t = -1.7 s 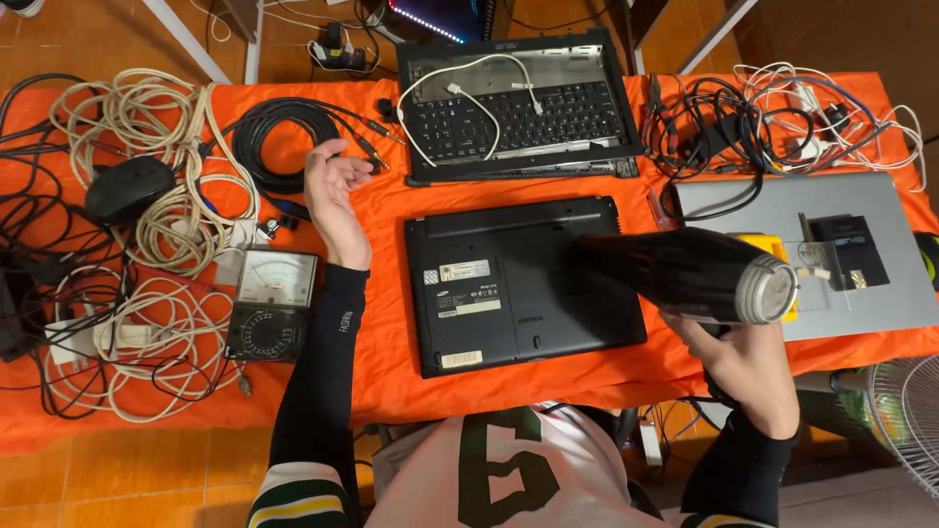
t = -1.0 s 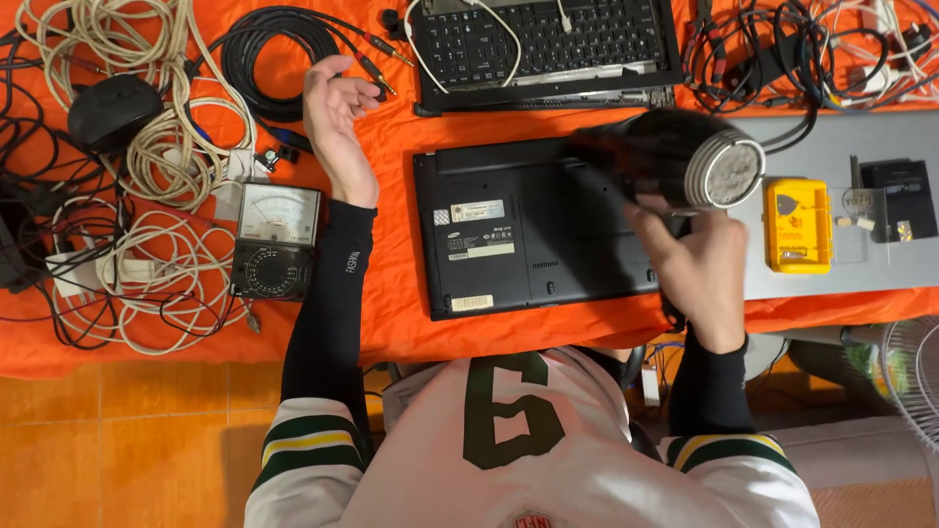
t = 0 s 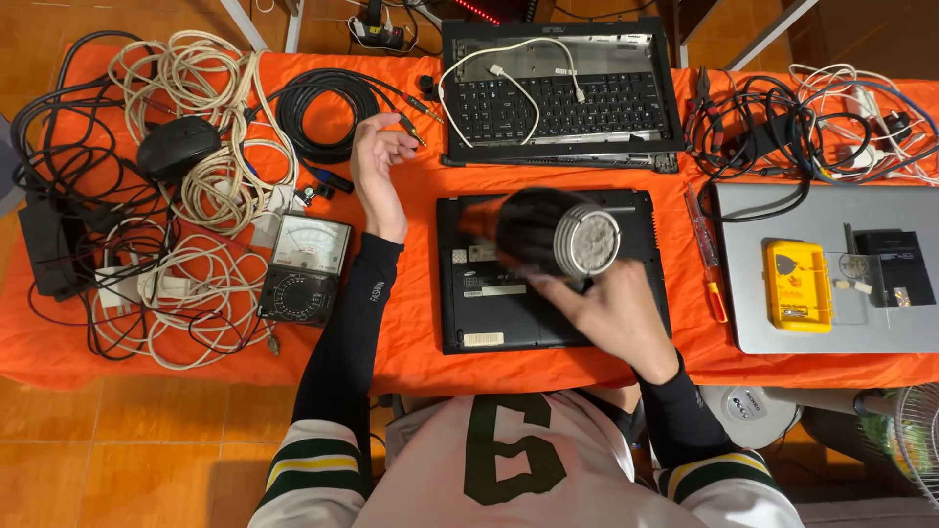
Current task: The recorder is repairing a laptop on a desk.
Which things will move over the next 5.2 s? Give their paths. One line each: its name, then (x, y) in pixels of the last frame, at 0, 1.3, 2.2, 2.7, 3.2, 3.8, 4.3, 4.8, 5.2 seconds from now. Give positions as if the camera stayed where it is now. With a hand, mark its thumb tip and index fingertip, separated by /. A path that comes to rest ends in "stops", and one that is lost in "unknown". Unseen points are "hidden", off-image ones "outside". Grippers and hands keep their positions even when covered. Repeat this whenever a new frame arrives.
black hair dryer: (540, 229) (554, 247) (621, 308) (617, 326) (532, 271) (343, 6) (337, 64) (373, 52) (373, 52)
left hand: (365, 129)/(396, 120) (364, 127)/(392, 119) (364, 129)/(393, 123) (345, 149)/(379, 153) (291, 163)/(319, 151) (273, 161)/(267, 143) (394, 145)/(390, 138) (387, 156)/(390, 152) (431, 176)/(437, 171)
right hand: (539, 282)/(546, 262) (549, 297)/(557, 279) (617, 358)/(609, 316) (608, 378)/(596, 343) (560, 336)/(553, 313) (360, 47)/(363, 71) (342, 93)/(357, 116) (441, 132)/(427, 120) (586, 182)/(578, 179)

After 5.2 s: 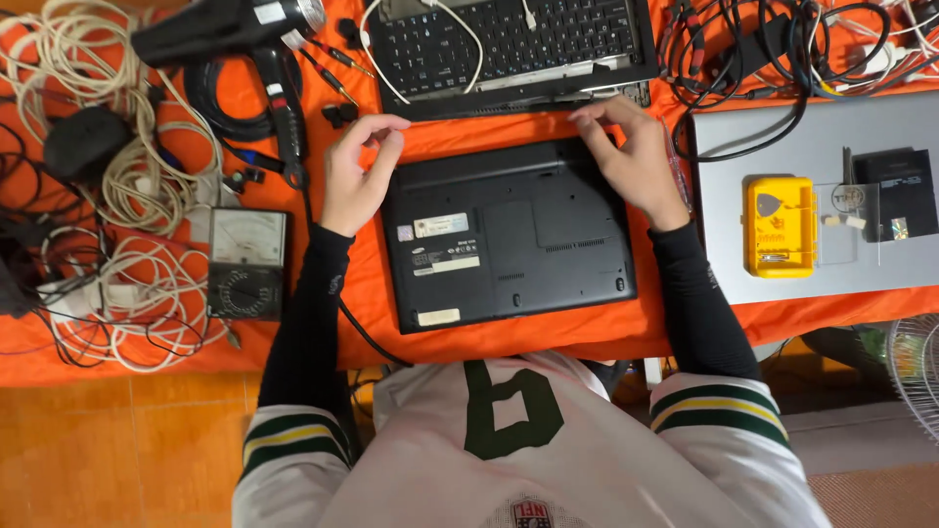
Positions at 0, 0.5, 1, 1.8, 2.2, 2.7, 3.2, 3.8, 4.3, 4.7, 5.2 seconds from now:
left hand: (393, 132)/(401, 124) (425, 187)/(412, 141) (434, 196)/(425, 153) (447, 190)/(436, 153) (446, 190)/(437, 151) (444, 187)/(433, 141) (444, 185)/(435, 138) (444, 186)/(437, 139) (445, 187)/(437, 145) stops
right hand: (584, 120)/(575, 116) (563, 152)/(562, 129) (563, 157)/(565, 140) (531, 172)/(547, 140) (531, 174)/(545, 142) (528, 171)/(544, 139) stops

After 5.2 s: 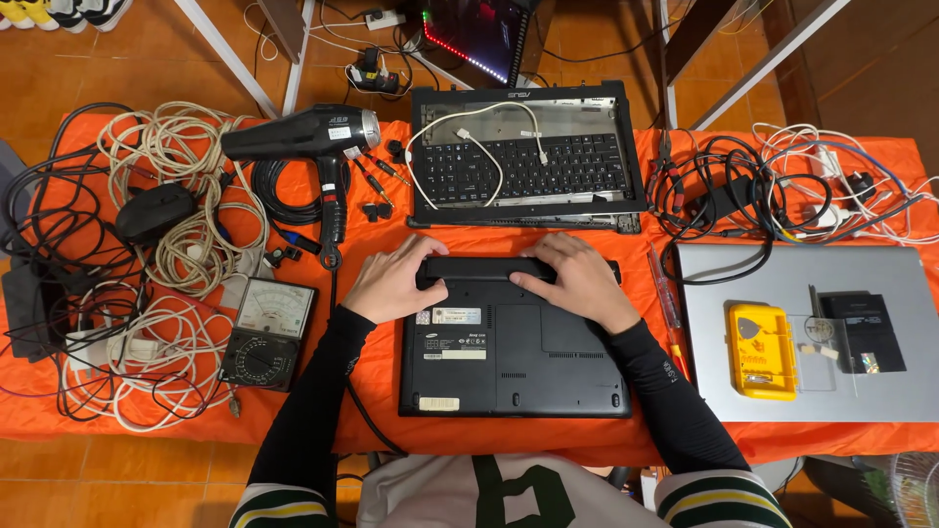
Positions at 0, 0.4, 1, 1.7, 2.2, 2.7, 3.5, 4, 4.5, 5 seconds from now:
black laptop battery: (494, 268) (493, 268) (491, 269) (493, 265) (487, 256) (497, 242) (501, 269) (498, 282) (494, 285) (493, 291)
left hand: (440, 288)/(437, 257) (441, 284)/(433, 246) (438, 288)/(429, 244) (439, 295)/(432, 243) (435, 277)/(436, 245) (445, 248)/(432, 244) (456, 287)/(445, 257) (455, 305)/(440, 284) (459, 306)/(445, 283) (465, 309)/(452, 287)
right hand: (515, 281)/(530, 256) (514, 280)/(530, 256) (514, 283)/(528, 257) (517, 278)/(527, 251) (537, 266)/(531, 240) (550, 256)/(549, 229) (553, 276)/(558, 254) (538, 301)/(540, 276) (526, 305)/(535, 279) (525, 308)/(532, 285)

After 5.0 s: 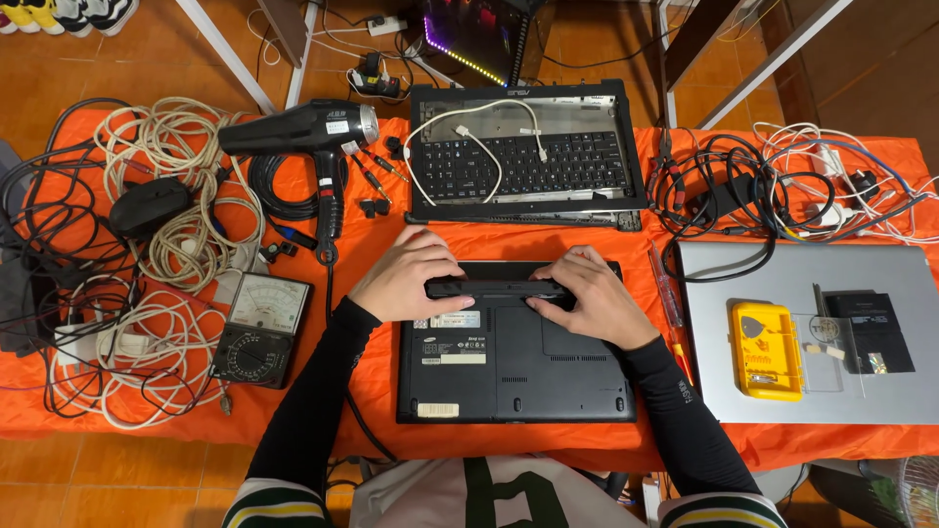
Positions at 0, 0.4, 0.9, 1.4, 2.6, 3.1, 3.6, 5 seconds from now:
black laptop battery: (499, 289) (503, 288) (504, 289) (493, 287) (477, 288) (478, 289) (459, 301) (376, 341)
red multimeter probe: hidden hidden hidden hidden hidden hidden (213, 226) (438, 341)
left hand: (470, 308)/(457, 285) (469, 306)/(456, 284) (463, 308)/(457, 283) (459, 306)/(451, 285) (47, 280)/(29, 266) outside outside (426, 308)/(431, 279)
right hand: (532, 306)/(538, 282) (533, 304)/(539, 282) (540, 306)/(541, 276) (537, 301)/(543, 281) (518, 283)/(519, 269) (519, 277)/(521, 267) (479, 277)/(479, 246) (430, 333)/(400, 333)

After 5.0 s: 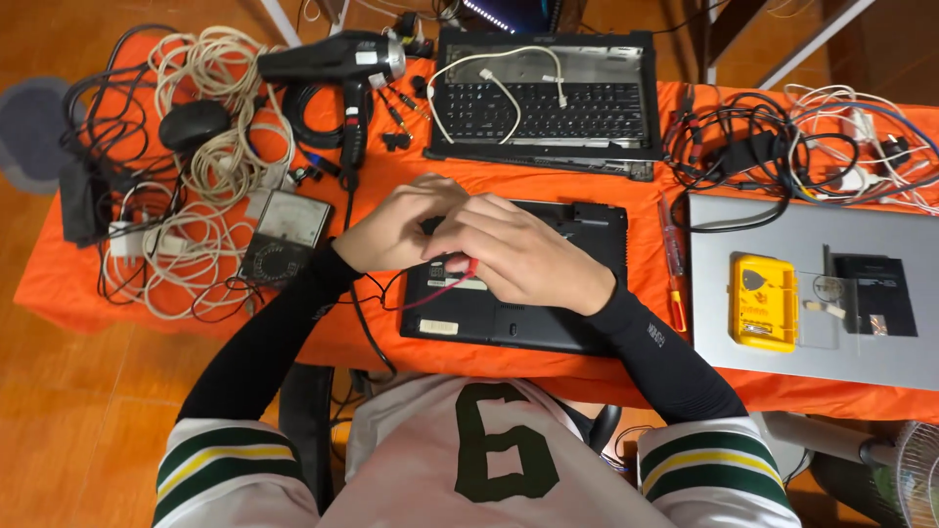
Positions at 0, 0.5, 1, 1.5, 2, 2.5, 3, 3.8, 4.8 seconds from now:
red multimeter probe: (471, 265) (518, 237) (517, 222) (522, 235) (512, 163) (508, 217) (513, 236) (546, 127) (481, 228)
black multimeter probe: hidden (495, 232) (489, 233) (407, 129) (432, 165) (451, 194) (485, 229) hidden (493, 252)
left hand: (459, 243)/(467, 217) (488, 233)/(499, 200) (489, 232)/(501, 203) (395, 155)/(395, 138) (443, 288)/(451, 281) (466, 273)/(481, 250) (410, 251)/(431, 200) (378, 245)/(395, 256) (442, 230)/(493, 188)
right hand: (464, 258)/(437, 251) (506, 225)/(468, 173) (492, 217)/(485, 160) (497, 221)/(484, 198) (513, 178)/(514, 126) (494, 223)/(474, 208) (483, 247)/(478, 224) (543, 143)/(543, 132) (483, 270)/(476, 246)

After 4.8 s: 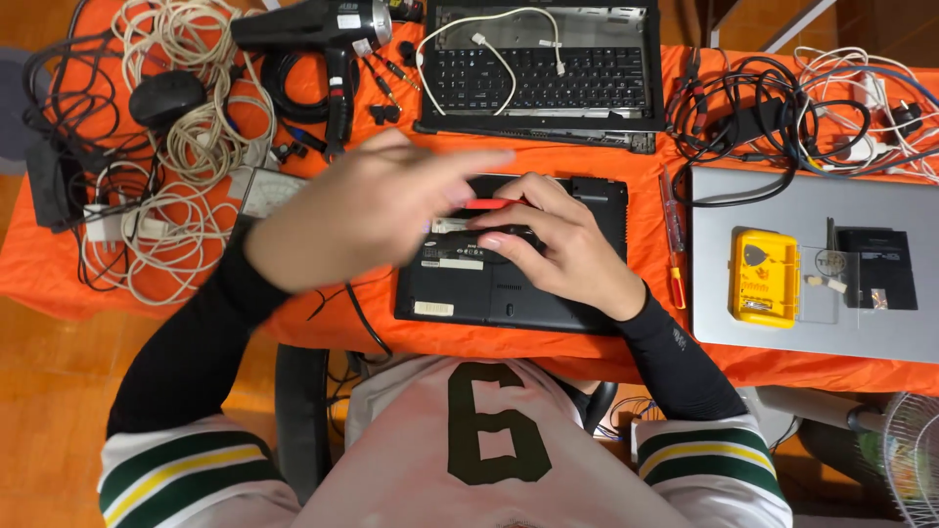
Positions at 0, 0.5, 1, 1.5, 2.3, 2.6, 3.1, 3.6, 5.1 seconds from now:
black laptop battery: (509, 191) (509, 191) (509, 191) (509, 191) (518, 192) (524, 193) (528, 194) (531, 194) (486, 188)
red multimeter probe: (484, 204) (460, 122) (466, 155) (473, 168) (480, 190) (494, 190) (517, 166) (519, 177) (505, 192)
black multimeter probe: (496, 229) (577, 216) (552, 172) (575, 215) (575, 200) (571, 199) (569, 199) (567, 200) (547, 190)
left hand: (442, 207)/(498, 161) (453, 118)/(449, 126) (470, 158)/(481, 151) (482, 170)/(490, 162) (496, 195)/(495, 188) (505, 199)/(506, 183) (524, 187)/(527, 164) (525, 198)/(532, 168) (505, 211)/(504, 193)
right hand: (485, 248)/(478, 222) (549, 218)/(542, 188) (552, 232)/(556, 159) (556, 224)/(560, 204) (567, 204)/(562, 205) (560, 204)/(557, 202) (549, 201)/(550, 201) (543, 199)/(544, 205) (528, 198)/(527, 196)

